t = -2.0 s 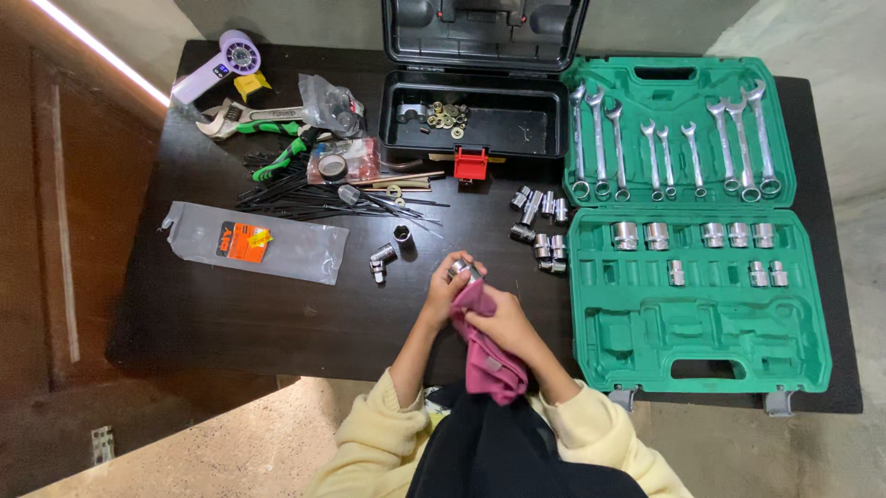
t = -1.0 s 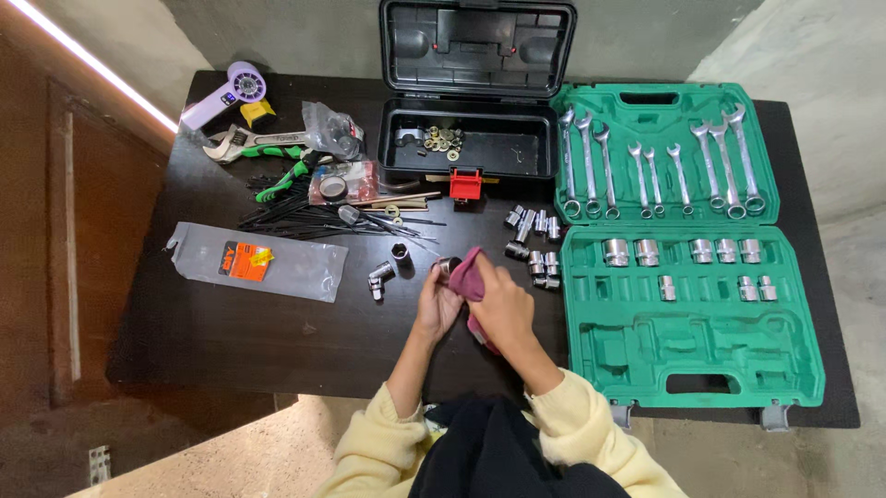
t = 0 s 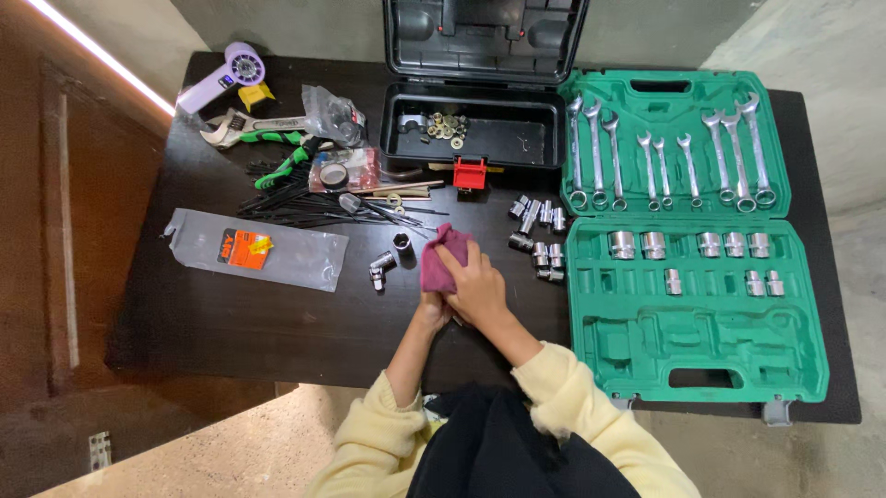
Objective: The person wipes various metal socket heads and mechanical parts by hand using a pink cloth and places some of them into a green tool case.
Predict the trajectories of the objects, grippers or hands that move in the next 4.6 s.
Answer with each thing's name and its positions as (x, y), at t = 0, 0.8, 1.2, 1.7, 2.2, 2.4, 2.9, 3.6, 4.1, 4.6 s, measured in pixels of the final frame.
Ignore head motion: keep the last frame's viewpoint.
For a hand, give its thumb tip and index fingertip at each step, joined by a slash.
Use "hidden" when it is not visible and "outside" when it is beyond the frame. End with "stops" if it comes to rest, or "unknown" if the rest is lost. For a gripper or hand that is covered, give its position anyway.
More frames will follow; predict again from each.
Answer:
pink cloth: (440, 263) (444, 255) (454, 274) (468, 290) (461, 283) (468, 288) (469, 290) (470, 287) (441, 262) (467, 283)
right hand: (449, 289)/(442, 248) (444, 267)/(446, 240) (449, 271)/(454, 243) (452, 251)/(460, 241) (445, 256)/(455, 241) (452, 248)/(460, 235) (455, 251)/(467, 233) (460, 244)/(470, 240) (441, 285)/(450, 248) (451, 240)/(463, 228)

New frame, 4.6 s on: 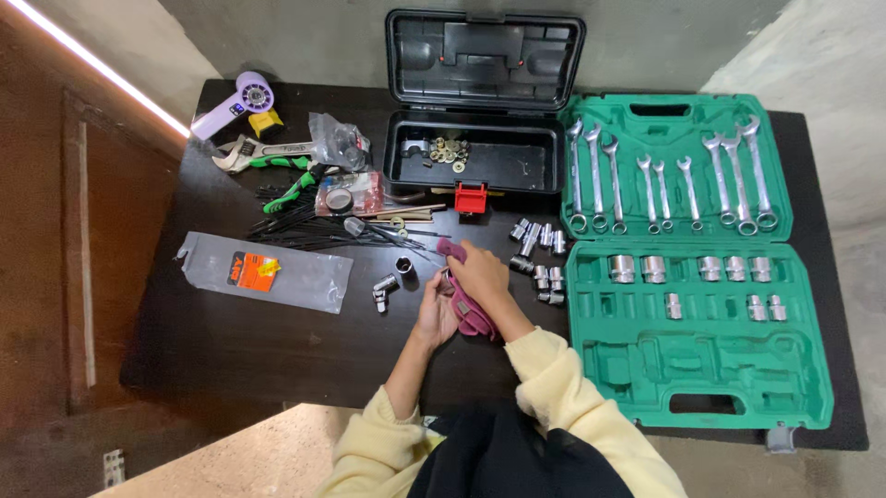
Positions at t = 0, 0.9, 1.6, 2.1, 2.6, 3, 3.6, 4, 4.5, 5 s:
pink cloth: (467, 302) (466, 304) (445, 281) (463, 312) (470, 295) (483, 318) (491, 305) stops
left hand: (436, 275)/(461, 265) (443, 275)/(464, 265) (434, 279)/(466, 276) (438, 281)/(462, 278) (445, 284)/(474, 275) (443, 286)/(473, 282) (444, 272)/(459, 279) (441, 271)/(461, 285) stops
right hand: (449, 259)/(462, 247) (450, 266)/(464, 251) (438, 297)/(452, 268) (447, 283)/(460, 263) (459, 300)/(455, 280) (460, 288)/(456, 273) (477, 275)/(469, 266) stops

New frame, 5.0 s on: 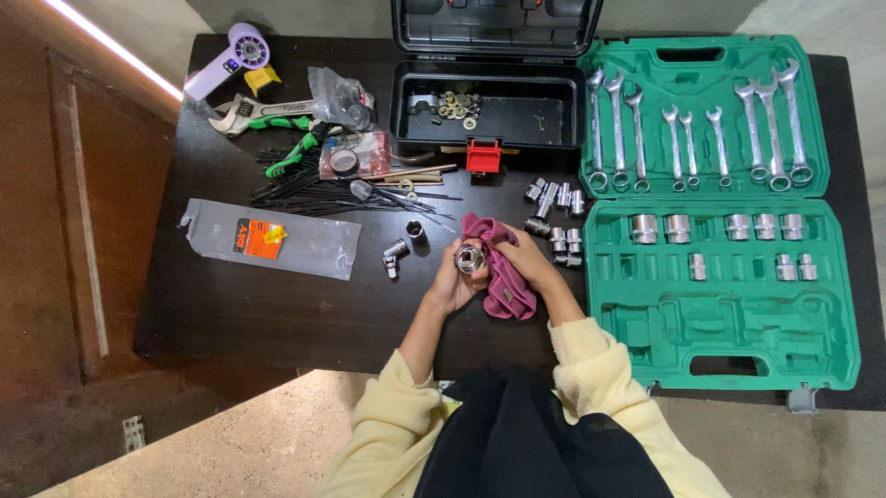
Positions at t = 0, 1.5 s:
left hand: (455, 239)/(479, 249) (488, 268)/(479, 239)
right hand: (491, 240)/(482, 230) (505, 271)/(501, 240)

